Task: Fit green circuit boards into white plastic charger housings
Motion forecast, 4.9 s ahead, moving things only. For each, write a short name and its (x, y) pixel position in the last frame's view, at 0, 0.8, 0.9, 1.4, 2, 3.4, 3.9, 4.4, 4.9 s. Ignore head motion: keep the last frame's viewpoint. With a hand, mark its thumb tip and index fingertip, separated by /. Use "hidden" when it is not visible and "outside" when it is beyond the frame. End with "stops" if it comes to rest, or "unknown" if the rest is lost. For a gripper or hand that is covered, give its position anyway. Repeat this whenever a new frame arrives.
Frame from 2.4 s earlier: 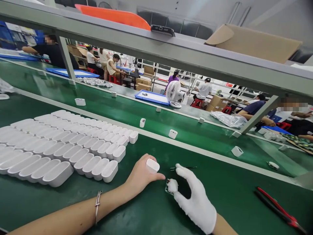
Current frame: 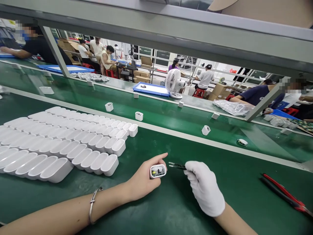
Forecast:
white plastic charger housing: (158, 171) (161, 178) (161, 177) (163, 180) (165, 174) hidden (195, 128) stops
green circuit board with white insert: (158, 172) (161, 178) (161, 178) (162, 180) hidden hidden hidden hidden hidden
black tweezers: (182, 167) (179, 173) (179, 173) (173, 177) (184, 156) stops
white plastic charger housing: (133, 130) (133, 130) (133, 130) (133, 130) (133, 130) (133, 130) (137, 138) (156, 156) (150, 158)
green circuit board with white insert: (242, 142) (242, 142) (242, 142) (242, 142) (242, 142) (242, 142) (173, 123) (161, 180) (173, 163)
left hand: (157, 182)/(170, 156) (157, 187)/(170, 155) (157, 187)/(170, 154) (156, 188)/(168, 152) (167, 183)/(160, 149) (130, 138)/(131, 132) (127, 143)/(134, 140) (145, 162)/(158, 154) (151, 165)/(151, 152)
right hand: (191, 170)/(184, 170) (195, 175)/(177, 170) (195, 175)/(177, 169) (188, 179)/(177, 180) (170, 194)/(167, 168) (208, 128)/(208, 126) (178, 127)/(176, 127) (172, 186)/(161, 166) (178, 169)/(177, 154)

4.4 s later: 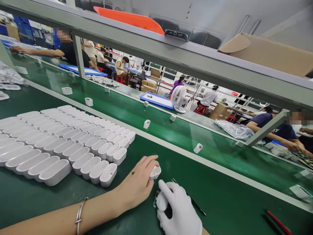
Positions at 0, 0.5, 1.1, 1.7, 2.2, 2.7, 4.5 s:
white plastic charger housing: (155, 172) (148, 172) (156, 186) (157, 188) (157, 188) (159, 189) (163, 185)
green circuit board with white insert: (161, 201) (175, 183) (168, 188) (168, 189) (167, 188) (166, 187) hidden
left hand: (144, 177)/(158, 170) (149, 181)/(151, 166) (150, 191)/(170, 172) (150, 194)/(170, 175) (149, 194)/(170, 179) (154, 195)/(170, 184) unknown
right hand: (168, 209)/(160, 184) (176, 189)/(176, 172) (174, 196)/(170, 186) (171, 198)/(170, 193) (171, 197)/(167, 189) (167, 209)/(166, 187) (164, 203)/(166, 184)

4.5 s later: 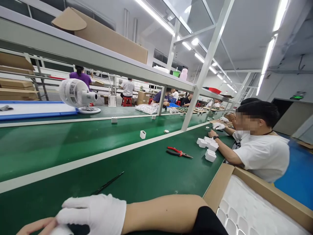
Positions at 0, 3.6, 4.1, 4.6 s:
white plastic charger housing: (61, 231) (66, 145) stops
green circuit board with white insert: (166, 131) hidden hidden (84, 207)
right hand: outside/(51, 231) (123, 175)/(119, 178) outside (102, 214)/(88, 206)

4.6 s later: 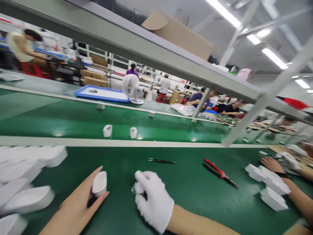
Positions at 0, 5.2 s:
white plastic charger housing: (100, 183) (110, 189)
green circuit board with white insert: (138, 188) (141, 176)
left hand: (104, 190)/(99, 171) (108, 203)/(116, 176)
right hand: (143, 198)/(135, 185) (141, 186)/(145, 173)

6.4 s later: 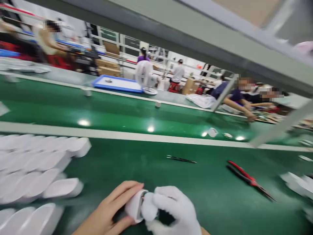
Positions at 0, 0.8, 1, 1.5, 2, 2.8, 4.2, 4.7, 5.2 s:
black tweezers: (181, 159) (181, 159) (181, 159) (181, 159) (181, 159) (181, 159) (147, 174) (153, 179) (152, 186)
green circuit board with white insert: (149, 206) (146, 210) (148, 205) (145, 209) (146, 208) (139, 205) hidden hidden hidden
right hand: (149, 221)/(144, 215) (153, 217)/(147, 203) (156, 207)/(152, 202) (150, 214)/(145, 199) (153, 210)/(150, 207) (144, 228)/(142, 194) (149, 173)/(151, 178) (155, 175)/(155, 181) (166, 185)/(157, 187)

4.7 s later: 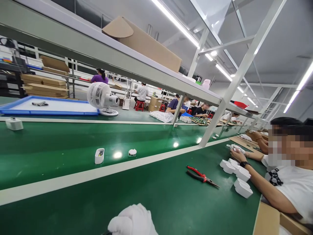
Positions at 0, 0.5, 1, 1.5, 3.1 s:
black tweezers: (108, 233) outside hidden hidden hidden
white plastic charger housing: hidden hidden outside outside (103, 156)
right hand: (109, 225)/(111, 234) (120, 234)/outside outside outside unknown

